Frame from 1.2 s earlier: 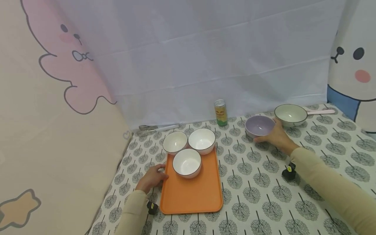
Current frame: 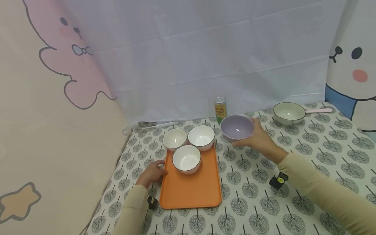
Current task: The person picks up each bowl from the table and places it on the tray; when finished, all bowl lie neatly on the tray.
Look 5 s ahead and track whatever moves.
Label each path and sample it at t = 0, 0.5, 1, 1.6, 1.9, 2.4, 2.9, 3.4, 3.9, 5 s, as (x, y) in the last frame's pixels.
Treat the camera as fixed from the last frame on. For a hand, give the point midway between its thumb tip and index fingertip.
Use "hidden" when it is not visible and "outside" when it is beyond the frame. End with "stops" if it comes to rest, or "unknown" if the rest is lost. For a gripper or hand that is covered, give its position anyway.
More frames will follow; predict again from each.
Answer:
purple bowl: (237, 129) (217, 141) (197, 160) (179, 183) (173, 191) stops
right hand: (239, 130) (221, 142) (201, 161) (183, 182) (175, 191) (173, 193) (173, 191) (175, 191) (186, 185) (248, 138)

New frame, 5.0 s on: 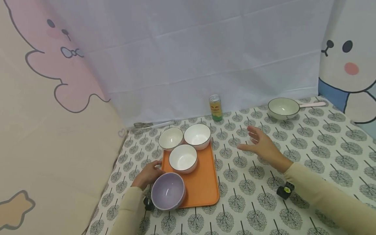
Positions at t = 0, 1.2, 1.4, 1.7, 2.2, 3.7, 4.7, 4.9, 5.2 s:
pale green bowl with dark rim: (284, 108) (284, 108) (284, 108) (283, 108) (283, 108) (262, 119) (227, 147) (221, 156) (214, 164)
right hand: (243, 135) (290, 113) (289, 112) (287, 112) (287, 109) (265, 119) (232, 148) (225, 155) (218, 164)

